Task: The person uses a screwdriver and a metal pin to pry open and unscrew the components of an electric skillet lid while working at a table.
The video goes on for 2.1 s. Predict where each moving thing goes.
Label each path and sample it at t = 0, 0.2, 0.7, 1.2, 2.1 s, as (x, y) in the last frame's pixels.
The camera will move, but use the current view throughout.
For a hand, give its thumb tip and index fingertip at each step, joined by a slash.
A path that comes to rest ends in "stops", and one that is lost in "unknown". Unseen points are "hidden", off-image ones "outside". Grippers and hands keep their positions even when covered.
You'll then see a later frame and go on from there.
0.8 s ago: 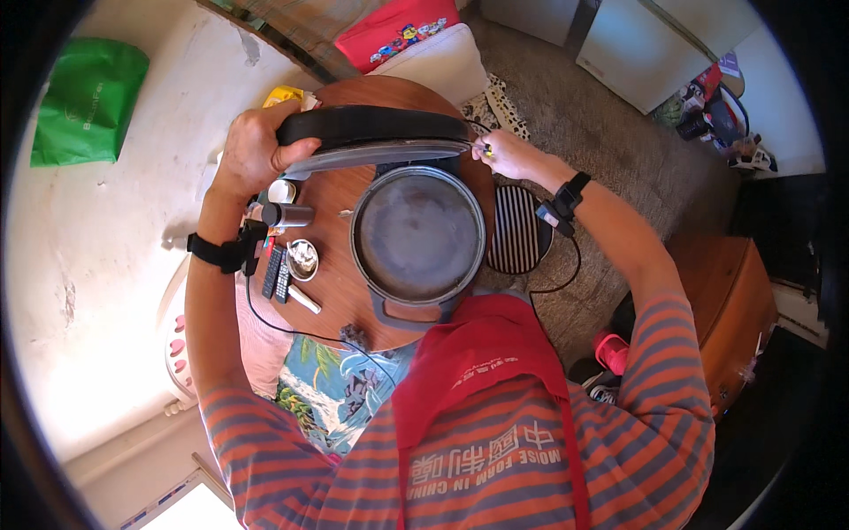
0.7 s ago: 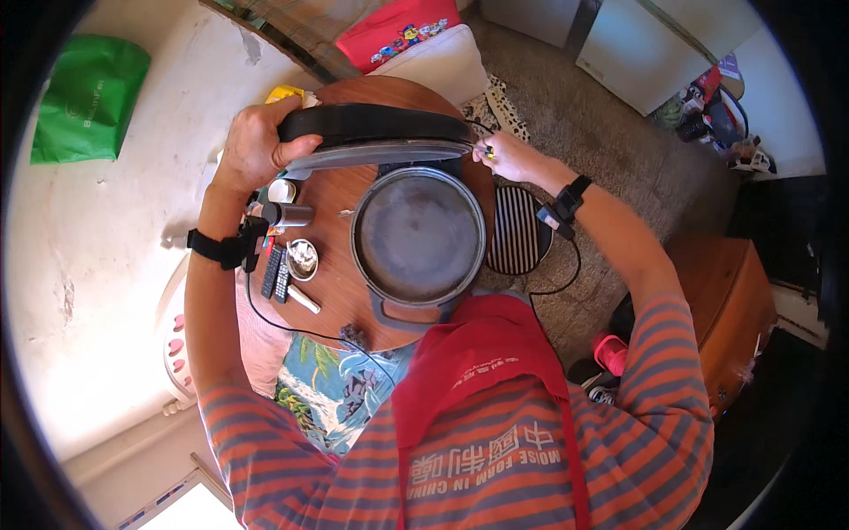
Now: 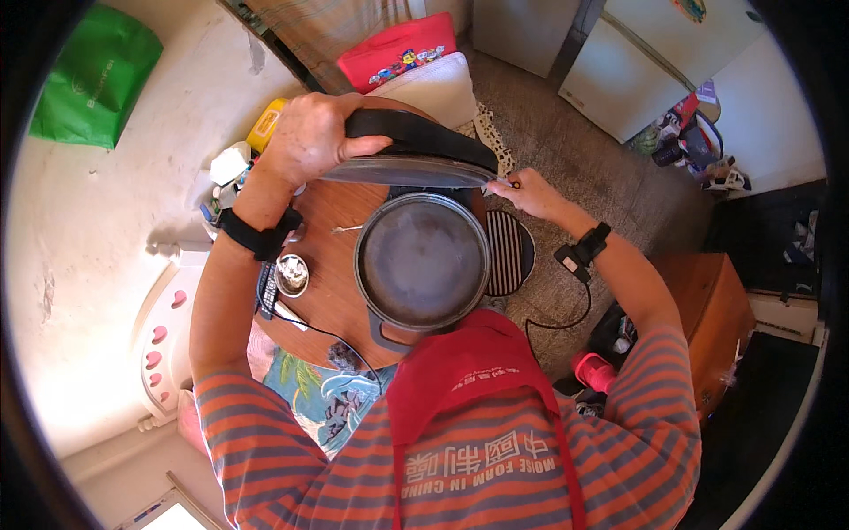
black electric skillet lid: (411, 150) (411, 151) (412, 182) (411, 213) (446, 208)
yellow and black screwdriver: (511, 184) (516, 185) (523, 195) (527, 216) (526, 242)
left hand: (382, 142)/(357, 110) (391, 149)/(352, 119) (376, 205)/(339, 170) (418, 269)/(374, 241) (473, 243)/(434, 208)
right hand: (485, 188)/(510, 199) (491, 185)/(518, 197) (510, 196)/(528, 213) (515, 217)/(526, 233) (515, 251)/(531, 260)

